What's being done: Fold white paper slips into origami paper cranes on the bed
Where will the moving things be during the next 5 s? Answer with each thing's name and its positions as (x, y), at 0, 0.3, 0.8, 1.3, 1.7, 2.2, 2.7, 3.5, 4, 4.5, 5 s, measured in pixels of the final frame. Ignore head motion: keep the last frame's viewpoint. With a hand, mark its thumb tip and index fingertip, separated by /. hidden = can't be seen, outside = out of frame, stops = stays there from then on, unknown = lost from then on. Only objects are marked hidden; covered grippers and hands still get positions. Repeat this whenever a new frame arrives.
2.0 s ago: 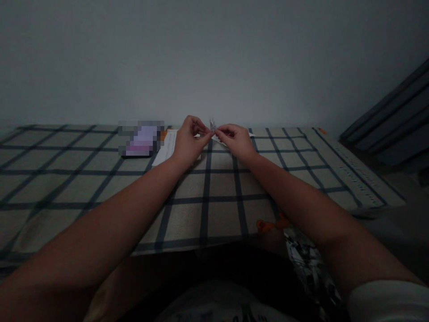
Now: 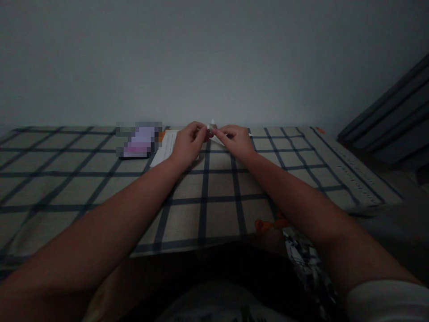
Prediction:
white origami paper crane: (212, 129) (213, 129) (214, 132) (211, 130) (211, 131) (213, 133) (211, 133) (210, 137) (210, 136) (208, 137) (212, 134)
left hand: (209, 128)/(208, 133) (211, 134)/(211, 136) (214, 135)/(212, 137) (215, 137)/(213, 131) (213, 134)/(212, 133) (211, 135)/(208, 138) (211, 134)/(209, 137) (210, 142)/(207, 142) (207, 143)/(205, 143) (203, 142)/(201, 142) (208, 138)/(206, 127)
right hand: (212, 132)/(213, 137) (213, 131)/(215, 138) (215, 134)/(212, 135) (214, 136)/(208, 129) (214, 134)/(210, 132) (218, 129)/(216, 119) (213, 132)/(215, 132) (213, 136)/(212, 134) (214, 136)/(213, 135) (213, 136)/(212, 134) (216, 134)/(215, 129)

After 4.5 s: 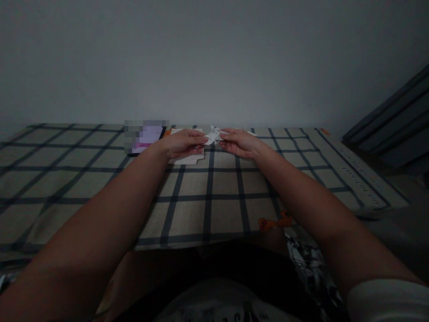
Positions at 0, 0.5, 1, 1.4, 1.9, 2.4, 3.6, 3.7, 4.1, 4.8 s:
white origami paper crane: (213, 136) (217, 133) (218, 134) (219, 133) (220, 134) (219, 133) (219, 134) (218, 134) (219, 135) (225, 133)
left hand: (208, 141)/(207, 141) (213, 137)/(211, 126) (212, 141)/(211, 127) (210, 140)/(209, 127) (211, 137)/(211, 126) (214, 139)/(212, 128) (216, 142)/(213, 128) (216, 142)/(213, 129) (217, 142)/(213, 129) (215, 132)/(218, 127)
right hand: (219, 135)/(217, 134) (222, 134)/(220, 128) (228, 129)/(225, 122) (230, 128)/(228, 120) (227, 128)/(228, 120) (220, 135)/(220, 125) (226, 129)/(225, 119) (226, 129)/(226, 119) (227, 130)/(225, 121) (233, 128)/(233, 122)

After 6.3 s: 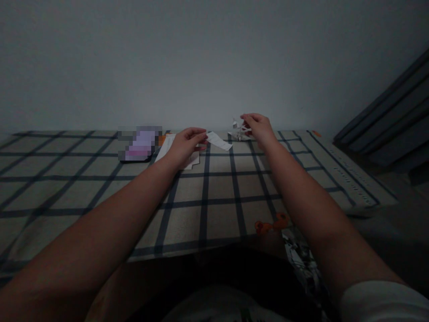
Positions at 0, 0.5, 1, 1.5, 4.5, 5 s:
white origami paper crane: (237, 128) (256, 138) stops
stack of white paper slips: (167, 148) (167, 148) (167, 148) (167, 148) (187, 156) (190, 152)
left hand: (207, 136)/(206, 133) (212, 143)/(211, 141) (213, 145)/(213, 144) (213, 146)/(213, 145) (183, 129)/(183, 131) (183, 129)/(180, 133)
right hand: (242, 116)/(240, 120) (257, 129)/(255, 131) (255, 129)/(254, 132) (259, 130)/(256, 130) (200, 141)/(203, 134) (210, 131)/(208, 134)

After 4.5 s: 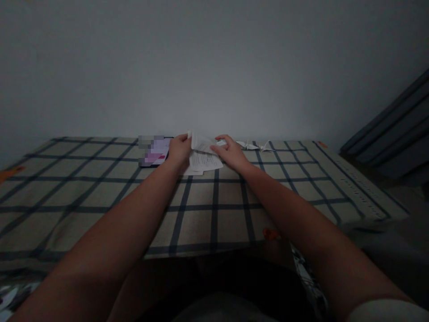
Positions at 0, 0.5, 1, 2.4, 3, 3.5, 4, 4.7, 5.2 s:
white printed paper slip: (206, 144) (211, 139) (209, 145) (215, 143) hidden hidden (230, 134) (251, 125) (232, 126)
stack of white paper slips: (202, 162) (205, 159) (203, 159) (202, 159) hidden hidden (194, 154) (188, 154) (192, 156)
right hand: (212, 149)/(215, 142) (222, 140)/(220, 143) (214, 146)/(212, 146) (226, 137)/(223, 138) unknown

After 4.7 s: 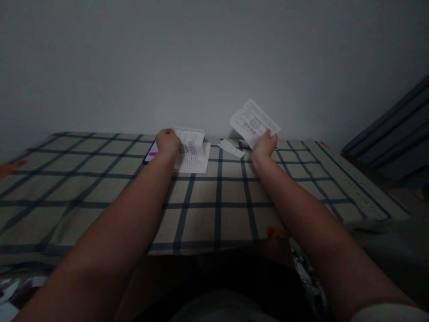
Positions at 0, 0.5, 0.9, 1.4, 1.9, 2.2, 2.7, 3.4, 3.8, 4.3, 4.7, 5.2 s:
white printed paper slip: (254, 123) (235, 124) (231, 130) (231, 131) (228, 132) (226, 133) (222, 135) (209, 135) stops
stack of white paper slips: (191, 151) (195, 154) (195, 153) (199, 159) (202, 158) (200, 158) (203, 162) stops
left hand: (176, 132)/(179, 132) (183, 134)/(183, 129) (183, 134)/(182, 127) (190, 129)/(194, 129) (211, 152)/(205, 151) (209, 152)/(205, 146) (210, 141)/(208, 138) (206, 138)/(209, 135) (203, 129)/(212, 134) (213, 138)/(210, 136) stops
right hand: (267, 130)/(263, 128) (252, 125)/(245, 128) (245, 126)/(240, 127) (245, 126)/(242, 128) unknown

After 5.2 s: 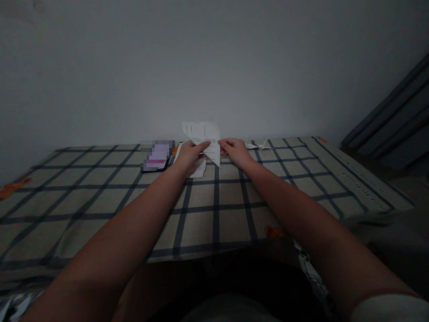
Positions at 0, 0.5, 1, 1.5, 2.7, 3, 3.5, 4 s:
left hand: (209, 143)/(207, 140) (209, 143)/(208, 140) (209, 142)/(208, 140) (210, 142)/(209, 140) (203, 136)/(203, 141) (199, 135)/(199, 138) (193, 132)/(194, 136) (213, 144)/(212, 146)

